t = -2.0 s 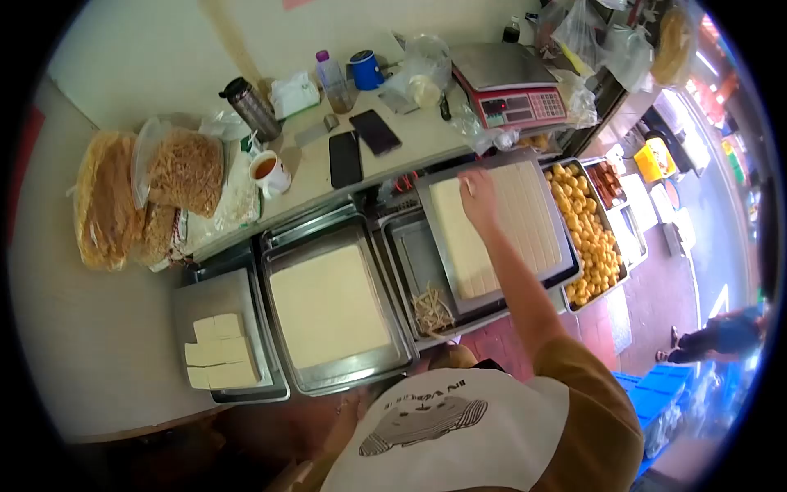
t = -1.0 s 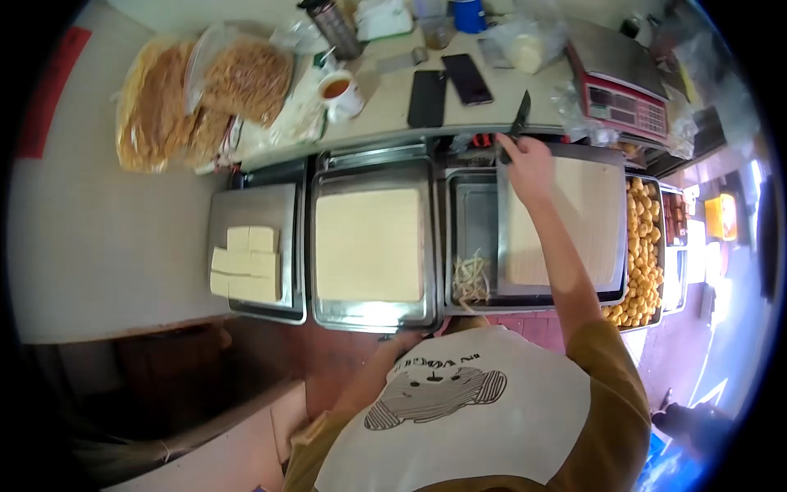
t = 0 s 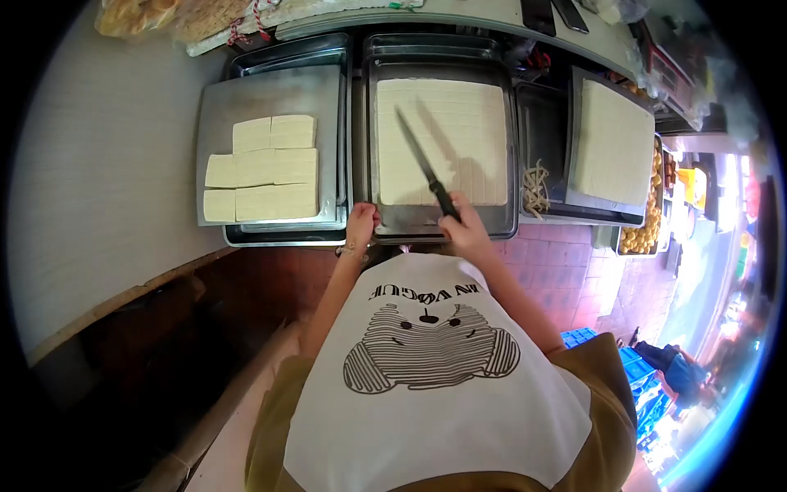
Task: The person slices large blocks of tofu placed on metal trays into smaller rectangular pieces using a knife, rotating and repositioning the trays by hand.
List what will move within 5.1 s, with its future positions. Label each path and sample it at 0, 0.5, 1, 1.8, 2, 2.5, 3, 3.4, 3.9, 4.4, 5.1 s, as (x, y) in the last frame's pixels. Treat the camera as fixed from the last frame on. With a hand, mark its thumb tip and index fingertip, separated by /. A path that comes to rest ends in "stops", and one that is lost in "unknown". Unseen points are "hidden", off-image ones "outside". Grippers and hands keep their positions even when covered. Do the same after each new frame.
black-handled knife: (427, 170) (463, 105) (443, 103) (420, 108) (398, 112) (432, 105) (432, 107) (431, 104) (430, 102) (432, 117) (434, 149)
left hand: (372, 210)/(375, 209) (369, 202)/(367, 192) stops
right hand: (440, 218)/(438, 202) (467, 139)/(472, 123) (436, 130)/(442, 108) (414, 127)/(415, 106) (398, 136)/(398, 113) (426, 130)/(430, 109) (428, 127)/(432, 109) (427, 126)/(431, 107) (428, 124)/(431, 104) (429, 140)/(432, 120) (430, 180)/(434, 156)

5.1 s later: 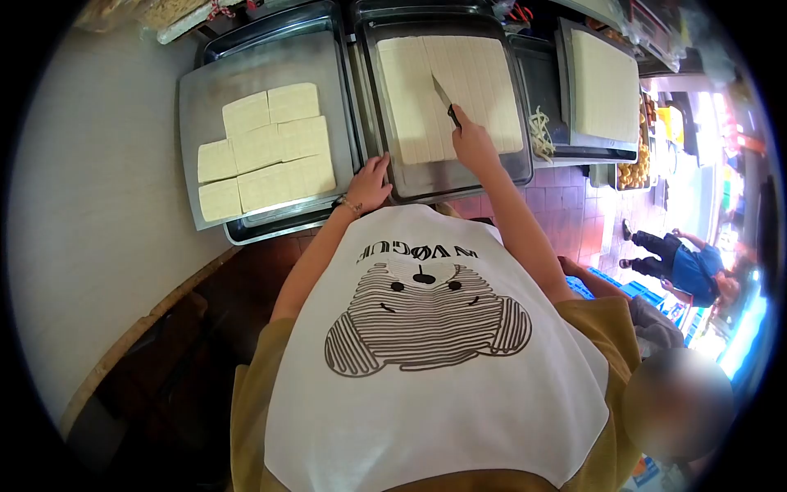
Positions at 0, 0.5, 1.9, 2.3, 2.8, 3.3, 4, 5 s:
black-handled knife: (446, 103) (452, 130) (495, 184) (541, 117) (521, 71) (509, 69) (488, 61) (480, 55)
right hand: (458, 130)/(457, 107) (463, 162)/(464, 136) (522, 223)/(517, 194) (552, 152)/(554, 126) (530, 96)/(529, 76) (515, 90)/(514, 71) (496, 82)/(495, 64) (488, 77)/(486, 60)

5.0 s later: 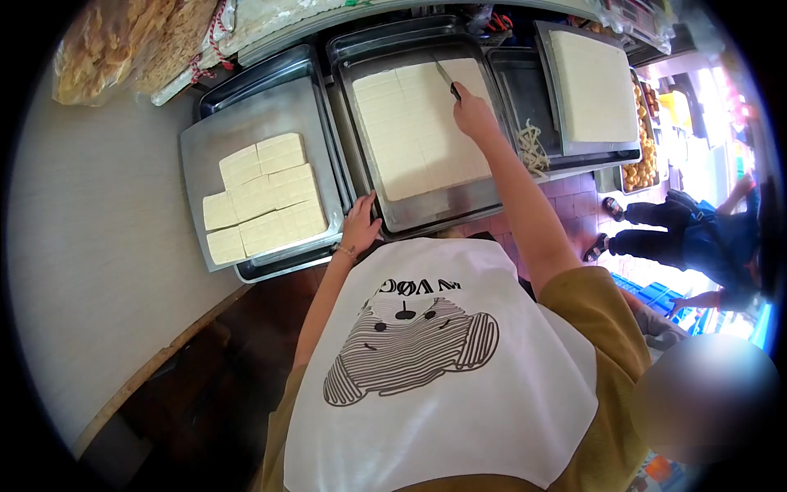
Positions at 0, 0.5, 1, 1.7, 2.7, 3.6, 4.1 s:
black-handled knife: (449, 81) (454, 93) (460, 114) (469, 143) (486, 217) (331, 173) (243, 194)
left hand: (379, 221)/(372, 192) (378, 223)/(372, 193) (378, 224)/(372, 193) (377, 224)/(372, 192) (377, 226)/(374, 192) (366, 182)/(379, 176) (266, 213)/(255, 218)
right hand: (459, 103)/(457, 84) (465, 117)/(462, 97) (472, 140)/(470, 117) (482, 173)/(481, 149) (496, 264)/(500, 237) (378, 212)/(372, 181) (416, 227)/(404, 218)

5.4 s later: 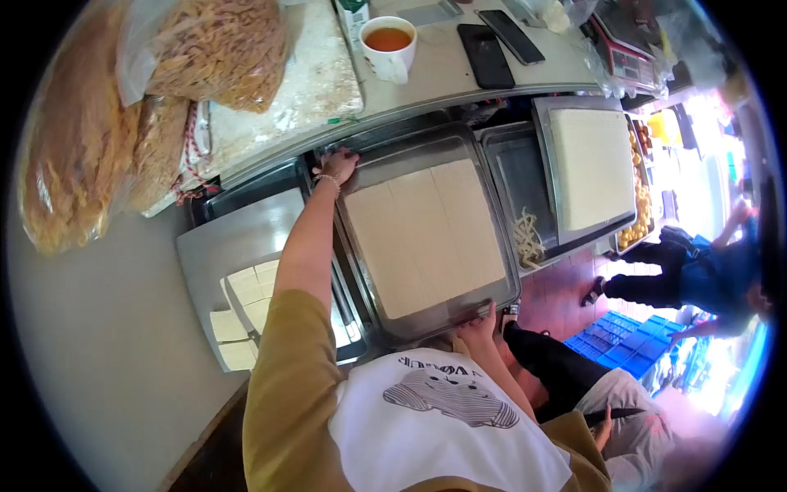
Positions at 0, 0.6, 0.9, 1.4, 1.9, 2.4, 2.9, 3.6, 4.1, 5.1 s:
black-handled knife: (243, 315) (243, 315) (243, 315) (243, 315) (243, 315) (243, 315) (249, 320) (420, 282) (474, 256) (441, 259)
metal tray with a large tofu slab: (424, 237) (433, 235) (448, 242) (438, 239) stops
left hand: (355, 155)/(350, 155) (320, 193)/(324, 189) (321, 272)/(326, 274) (366, 329)/(367, 318) (373, 324)/(371, 316) (278, 360)/(257, 361) (263, 358)/(255, 358) (401, 354)/(392, 339) (394, 263)/(374, 243) (405, 265)/(386, 247)
right hand: (495, 301)/(470, 298) (525, 278)/(508, 275) (546, 233)/(534, 235) (512, 167)/(508, 173) (498, 166)/(502, 171) (522, 191)/(527, 185) (478, 278)/(485, 266) (402, 346)/(404, 338) (473, 308)/(468, 304) (454, 307)/(451, 306)

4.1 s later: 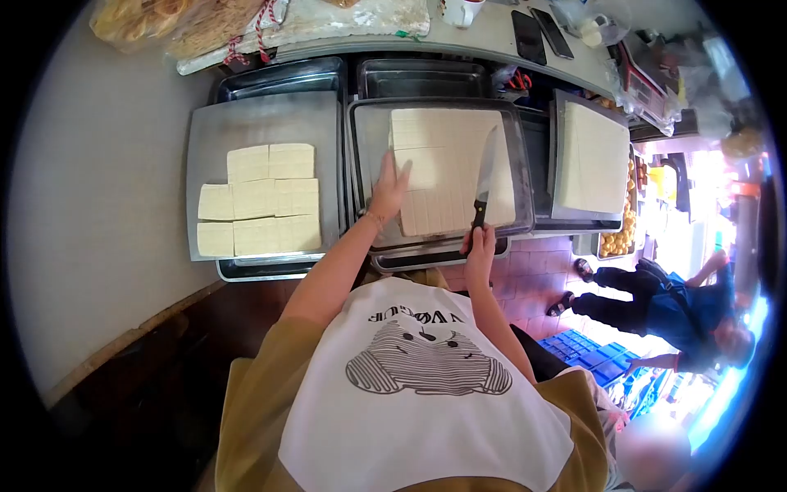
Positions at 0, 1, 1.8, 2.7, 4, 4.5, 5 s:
black-handled knife: (484, 184) (452, 182) (445, 168) (425, 130) (425, 150) (430, 169) (431, 185)
left hand: (410, 171)/(394, 153) (417, 181)/(402, 163) (394, 218)/(386, 192) (367, 255)/(376, 226) stops
right hand: (477, 227)/(472, 224) (458, 224)/(454, 225) (454, 209)/(460, 193) (430, 155)/(435, 138) (433, 179)/(437, 161) (437, 199)/(441, 180) (437, 221)/(443, 198)

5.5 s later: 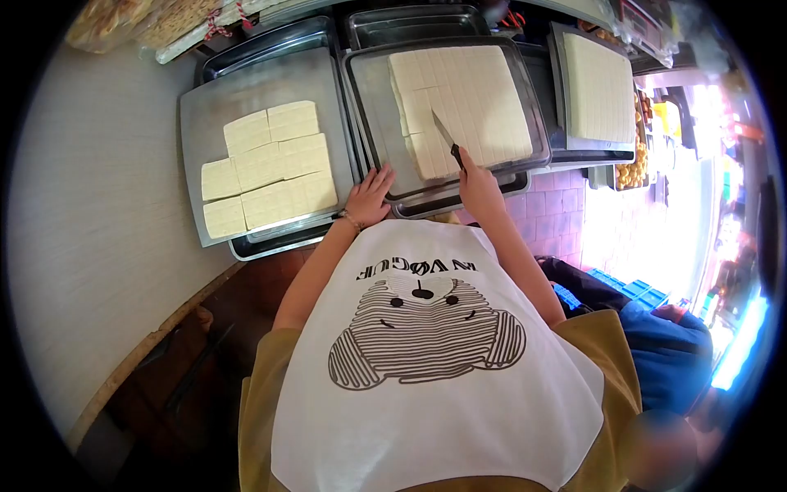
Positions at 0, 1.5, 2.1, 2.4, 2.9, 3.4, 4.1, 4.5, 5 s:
black-handled knife: (448, 139) (468, 199) (485, 110) (462, 74) (461, 69) (458, 70) (460, 84) (466, 101) (471, 120)
right hand: (462, 174)/(465, 150) (485, 235)/(485, 208) (509, 142)/(507, 122) (474, 97)/(473, 79) (471, 91)/(472, 74) (470, 92)/(469, 76) (474, 108)/(472, 91) (481, 127)/(479, 109) (488, 148)/(488, 129)

